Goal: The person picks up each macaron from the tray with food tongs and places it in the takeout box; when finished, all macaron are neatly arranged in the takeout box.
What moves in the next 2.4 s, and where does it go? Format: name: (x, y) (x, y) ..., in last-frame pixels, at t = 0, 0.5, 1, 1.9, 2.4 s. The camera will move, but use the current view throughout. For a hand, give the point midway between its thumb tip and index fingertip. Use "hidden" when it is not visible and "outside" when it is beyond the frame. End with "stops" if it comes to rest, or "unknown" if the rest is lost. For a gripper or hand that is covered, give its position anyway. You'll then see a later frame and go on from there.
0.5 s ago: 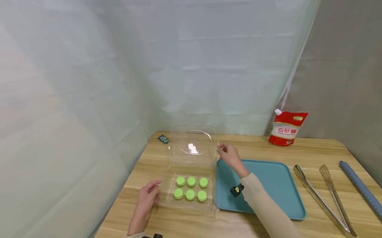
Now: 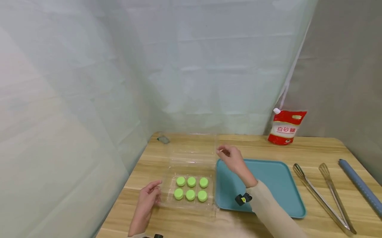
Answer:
clear plastic hinged takeout box: (191, 174) (189, 179) (188, 183) stops
right hand: (211, 151) (210, 161) (211, 178) (211, 203) (210, 210)

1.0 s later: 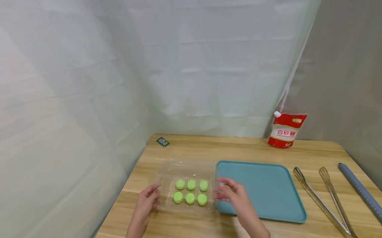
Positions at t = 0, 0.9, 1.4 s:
right hand: (212, 181) (212, 207) (210, 214)

